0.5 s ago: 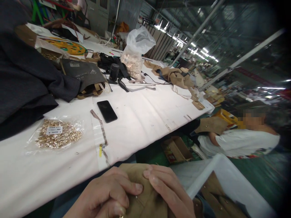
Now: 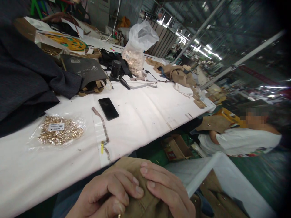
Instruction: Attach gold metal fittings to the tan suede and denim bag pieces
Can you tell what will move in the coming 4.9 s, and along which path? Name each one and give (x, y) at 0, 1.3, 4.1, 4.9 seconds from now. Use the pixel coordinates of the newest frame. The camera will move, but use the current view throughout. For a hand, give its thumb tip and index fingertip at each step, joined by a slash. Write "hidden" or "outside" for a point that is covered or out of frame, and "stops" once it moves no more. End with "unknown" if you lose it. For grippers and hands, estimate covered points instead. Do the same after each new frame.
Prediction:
tan suede and denim bag piece: (139, 193) (135, 194) (148, 133) (145, 140)
small gold metal fitting: (119, 216) (132, 159) hidden hidden
left hand: (125, 205)/(127, 211) (131, 158)/(134, 159) (142, 148)/(145, 140) (135, 141)/(130, 136)
right hand: (155, 197)/(150, 186) (140, 165)/(135, 161) (172, 117)/(179, 101) (125, 135)/(125, 126)

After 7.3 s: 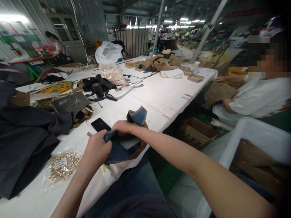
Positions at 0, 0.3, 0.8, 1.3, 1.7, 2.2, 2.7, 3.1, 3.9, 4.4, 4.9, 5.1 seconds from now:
tan suede and denim bag piece: (126, 140) (128, 140) (130, 156) (128, 165) (123, 162) (123, 168) (131, 158) (133, 160) (134, 161) stops
left hand: (107, 140)/(107, 142) (112, 142)/(112, 143) (103, 141)/(105, 133) (104, 149)/(110, 144) (106, 155)/(107, 144) (107, 161)/(108, 148) (72, 160)/(73, 153) (69, 156)/(78, 155) (74, 161)/(73, 163) (73, 162)/(75, 164) (73, 161)/(73, 164) (74, 156)/(72, 161)
right hand: (118, 134)/(116, 134) (115, 135)/(116, 134) (115, 137)/(114, 137) (110, 140)/(108, 139) (115, 142)/(110, 142) (119, 143)/(113, 142) (119, 139)/(115, 139) stops

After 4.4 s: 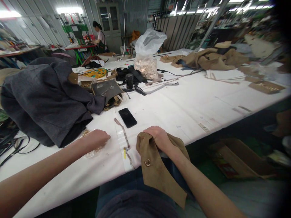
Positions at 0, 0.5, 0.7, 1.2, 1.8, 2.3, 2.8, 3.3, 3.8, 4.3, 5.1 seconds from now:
tan suede and denim bag piece: (158, 165) (159, 164) (159, 164) (150, 175) (154, 177) (150, 173) (147, 175) (162, 154) (152, 154) (150, 154) (156, 158)
small gold metal fitting: hidden hidden hidden (141, 141) (146, 144) (144, 146) (142, 147) hidden hidden hidden hidden
left hand: (103, 140)/(104, 142) (103, 139)/(103, 142) (104, 136)/(102, 139) (142, 134)/(143, 136) (145, 142)/(149, 145) (142, 143)/(148, 144) (136, 144)/(144, 150) (134, 142)/(128, 129) (132, 134)/(134, 142) (135, 131)/(135, 129) (154, 147)/(145, 139)
right hand: (147, 134)/(143, 134) (147, 134)/(143, 134) (147, 134)/(143, 134) (149, 151)/(142, 146) (156, 151)/(150, 147) (154, 152)/(148, 148) (152, 152)/(147, 150) (163, 125)/(157, 124) (151, 128)/(148, 120) (145, 126)/(140, 106) (149, 131)/(148, 128)

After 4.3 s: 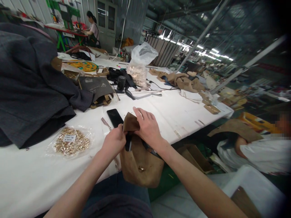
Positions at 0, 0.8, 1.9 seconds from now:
tan suede and denim bag piece: (140, 154) (143, 159) (143, 161)
left hand: (127, 132)/(127, 130) (143, 148)/(136, 140) (133, 138)/(132, 139)
right hand: (137, 128)/(136, 108) (138, 133)/(137, 130) (140, 137)/(139, 136)

